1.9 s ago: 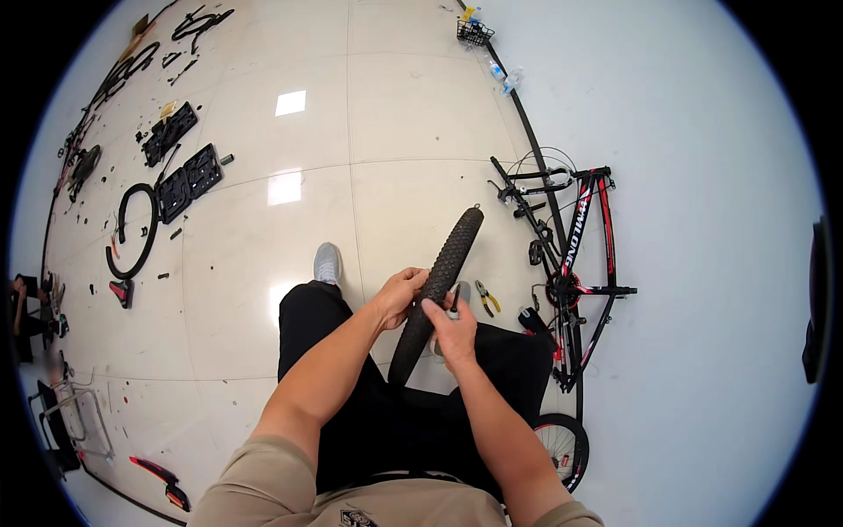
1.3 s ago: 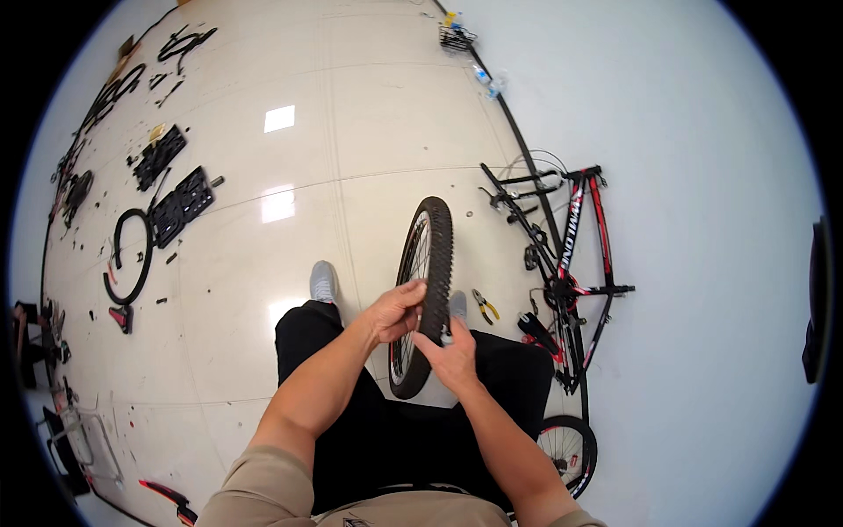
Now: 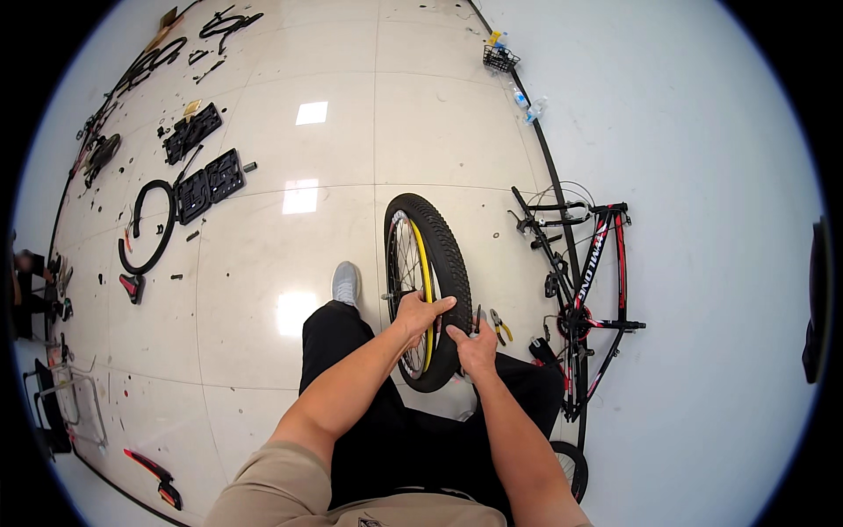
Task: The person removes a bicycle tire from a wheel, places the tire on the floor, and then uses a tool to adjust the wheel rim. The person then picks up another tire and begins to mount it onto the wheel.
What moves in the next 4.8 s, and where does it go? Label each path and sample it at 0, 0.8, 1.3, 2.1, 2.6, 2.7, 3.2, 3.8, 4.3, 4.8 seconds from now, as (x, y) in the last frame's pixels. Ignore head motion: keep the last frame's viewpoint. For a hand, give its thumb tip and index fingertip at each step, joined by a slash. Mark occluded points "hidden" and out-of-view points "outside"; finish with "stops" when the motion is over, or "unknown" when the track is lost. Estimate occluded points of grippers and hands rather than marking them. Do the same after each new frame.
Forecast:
black knobby bicycle tire: (432, 291) (417, 290) (399, 290) (390, 285) (396, 270) (393, 268) (417, 250) (452, 275) (453, 289) (461, 292)
spoked wheel with yellow rim tape: (410, 294) (393, 292) (388, 293) (380, 292) (399, 277) (392, 274) (399, 259) (390, 244) (370, 210) (348, 202)
gray-handled hand tool: (474, 332) (473, 319) (477, 294) hidden hidden hidden (469, 365) (471, 361) (478, 354) (498, 348)
left hand: (452, 299)/(445, 303) (404, 294)/(394, 297) (376, 303)/(374, 299) (363, 284)/(362, 286) (416, 302)/(382, 282) (417, 314)/(401, 312) (380, 257)/(377, 264) (368, 263)/(357, 272) (361, 246)/(353, 258) (335, 239)/(332, 254)
right hand: (450, 328)/(463, 321) (454, 311)/(468, 313) (458, 296)/(468, 298) (426, 301)/(439, 290) (429, 337)/(439, 332) (427, 334)/(438, 326) (463, 312)/(476, 299) (481, 315)/(483, 313) (485, 313)/(489, 322) (508, 303)/(508, 311)

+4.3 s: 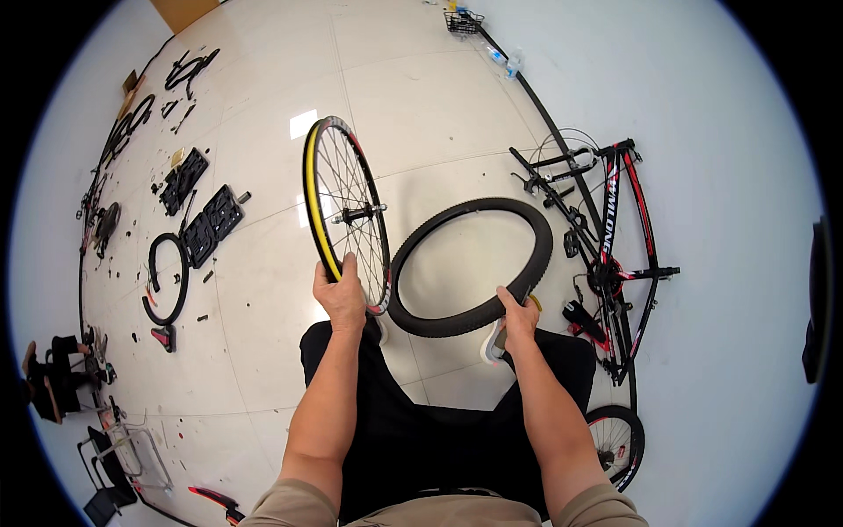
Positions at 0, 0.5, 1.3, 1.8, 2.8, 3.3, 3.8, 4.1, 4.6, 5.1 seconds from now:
black knobby bicycle tire: (470, 267) (481, 271) (538, 118) (460, 136) stops
spoked wheel with yellow rim tape: (349, 215) (324, 214) (331, 218) (349, 225) (450, 282) (492, 298) (472, 274) (463, 310) (462, 325) (455, 325)
gray-handled hand tool: (502, 335) (521, 325) (618, 177) (514, 345) (479, 341) (538, 338) (527, 344) (498, 335) (473, 341) (455, 342)
left hand: (349, 254)/(344, 267) (321, 254)/(321, 269) (345, 242)/(345, 258) (360, 244)/(357, 258) (481, 289)/(467, 258) (430, 289)/(419, 281) (433, 291)/(419, 281) (439, 311)/(427, 303) (464, 333)/(461, 325) (444, 327)/(443, 324)
right hand: (501, 289)/(509, 298) (523, 276)/(524, 284) (619, 110)/(618, 126) (509, 307)/(509, 309) (461, 336)/(470, 328) (529, 297)/(528, 298) (500, 330)/(503, 312) (473, 335)/(478, 326) (453, 347)/(460, 341) (437, 352)/(444, 342)

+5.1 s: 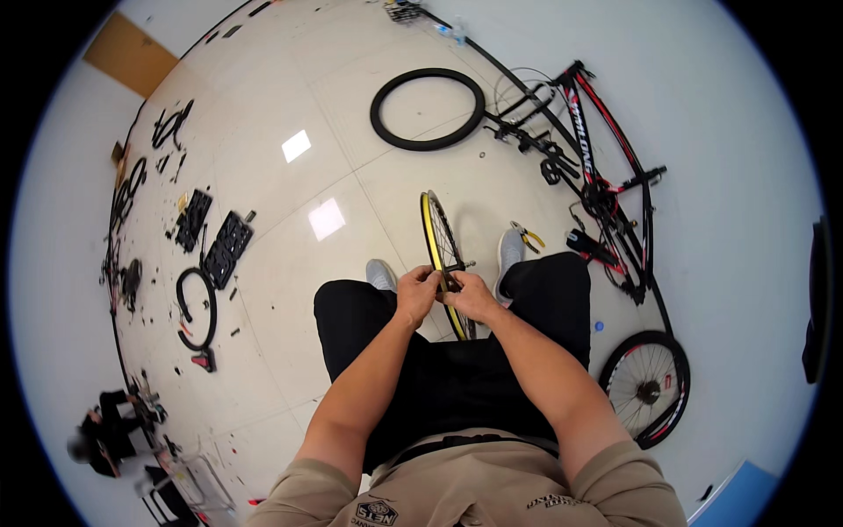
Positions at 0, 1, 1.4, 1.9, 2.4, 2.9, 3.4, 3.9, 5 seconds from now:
spoked wheel with yellow rim tape: (448, 267) (441, 266) (440, 264) (442, 237) (457, 231) (442, 241) (420, 238) (415, 240) (398, 243)
gray-handled hand tool: (452, 283) (459, 265) (470, 257) (492, 204) (447, 249) (483, 233) (476, 220) (448, 236) (447, 249)
left hand: (438, 272)/(439, 271) (414, 263)/(425, 268) (438, 275)/(425, 259) (445, 261)/(442, 242) (437, 263)/(438, 249) (409, 251)/(412, 233) (373, 256)/(376, 240) (393, 250)/(388, 226) (377, 237)/(368, 228)
right hand: (436, 295)/(442, 286) (453, 263)/(448, 270) (482, 239)/(479, 247) (516, 234)/(508, 225) (469, 275)/(465, 276) (483, 264)/(485, 269) (476, 253)/(475, 255) (453, 268)/(455, 272) (449, 274)/(443, 281)

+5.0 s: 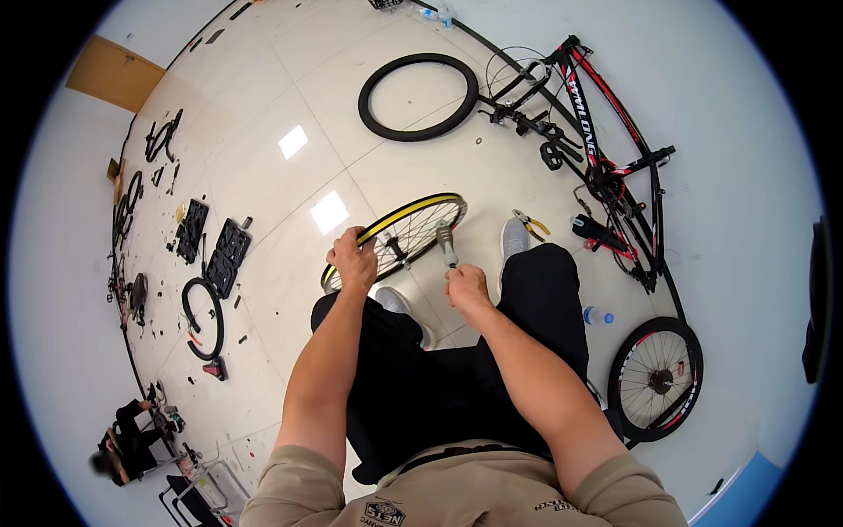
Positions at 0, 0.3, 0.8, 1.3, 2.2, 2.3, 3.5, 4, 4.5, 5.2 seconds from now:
spoked wheel with yellow rim tape: (395, 244) (427, 213) (435, 203) (418, 206) (428, 219) (427, 219) (439, 258) (438, 265) (442, 252) (449, 263)
gray-handled hand tool: (447, 246) (463, 238) (460, 257) (455, 254) (465, 254) (464, 254) (474, 276) (474, 282) (475, 297) (478, 289)
left hand: (372, 239)/(363, 230) (380, 236)/(370, 225) (396, 233)/(385, 215) (401, 242)/(394, 235) (443, 272)/(431, 266) (442, 272)/(428, 264) (461, 282)/(447, 262) (451, 275)/(437, 260) (456, 279)/(453, 279) (457, 277)/(448, 255)
right hand: (450, 273)/(445, 280) (462, 267)/(455, 273) (460, 278)/(454, 285) (455, 279)/(450, 285) (477, 259)/(474, 262) (477, 257)/(475, 261) (454, 268)/(456, 266) (455, 278)/(457, 275) (459, 290)/(456, 287) (457, 275)/(455, 266)

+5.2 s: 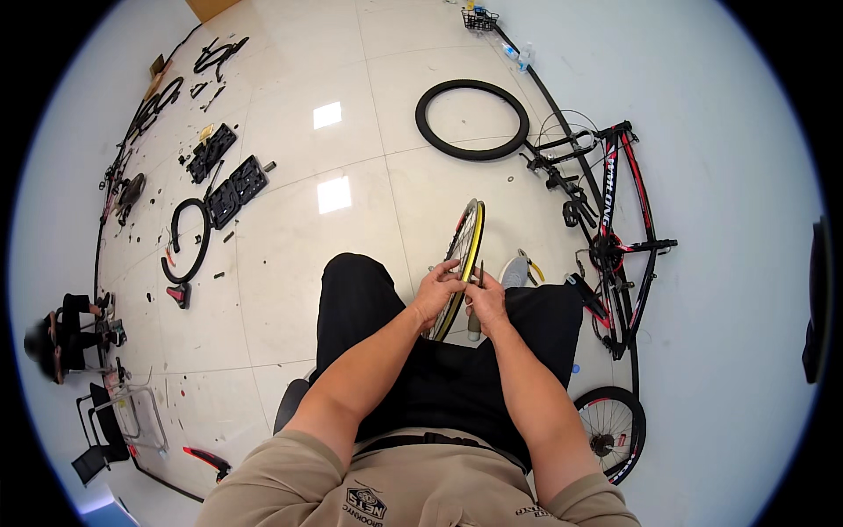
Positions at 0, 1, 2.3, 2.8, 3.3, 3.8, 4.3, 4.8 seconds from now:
spoked wheel with yellow rim tape: (460, 269) (460, 263) (456, 269) (456, 261) (456, 252) (453, 260) (452, 269) (451, 262)
gray-handled hand tool: (477, 300) (477, 300) (483, 278) (461, 278) (458, 270) (453, 272) (451, 267) (452, 261)
left hand: (463, 282)/(459, 262) (461, 264)/(464, 254) (459, 293)/(454, 278) (445, 273)/(443, 261) (446, 278)/(443, 276) (434, 263)/(429, 241) (439, 279)/(431, 267) (429, 270)/(429, 264)
right hand: (463, 281)/(463, 273) (462, 285)/(467, 272) (465, 270)/(467, 276) (451, 272)/(455, 275) (448, 266)/(450, 267) (441, 269)/(446, 271) (441, 259)/(444, 266) (443, 254)/(446, 262)

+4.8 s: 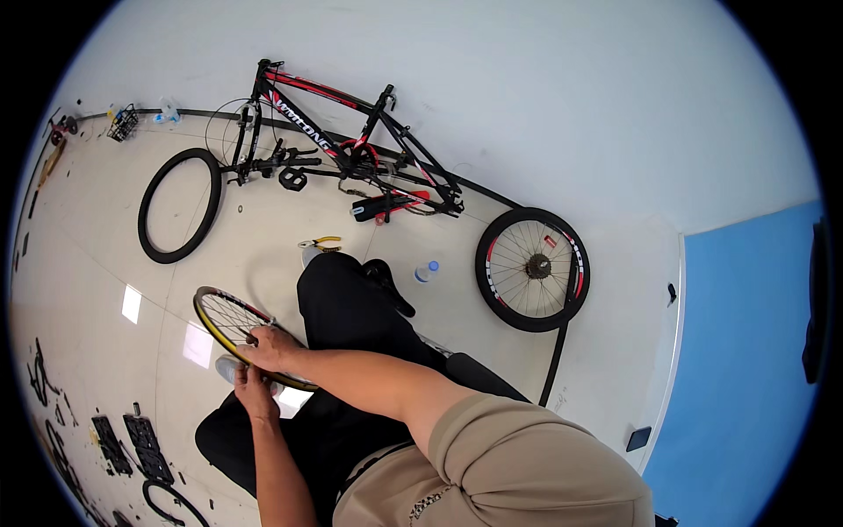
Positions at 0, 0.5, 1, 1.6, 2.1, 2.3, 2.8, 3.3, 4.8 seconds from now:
gray-handled hand tool: (254, 340) (256, 343) (257, 341) (265, 331) (278, 336) (299, 351) (278, 334) (273, 331) (263, 352)
left hand: (255, 362)/(252, 355) (262, 362)/(254, 351) (253, 362)/(235, 348) (290, 369)/(286, 358) (267, 350)/(263, 346) (259, 345)/(261, 341) (286, 357)/(276, 349) (273, 354)/(266, 346) (241, 358)/(227, 343)
right hand: (241, 348)/(255, 343) (246, 351)/(257, 349) (247, 351)/(260, 345) (255, 342)/(262, 342) (267, 346)/(272, 342) (277, 353)/(280, 351) (269, 341)/(275, 342) (261, 339)/(269, 339) (260, 364)/(266, 359)

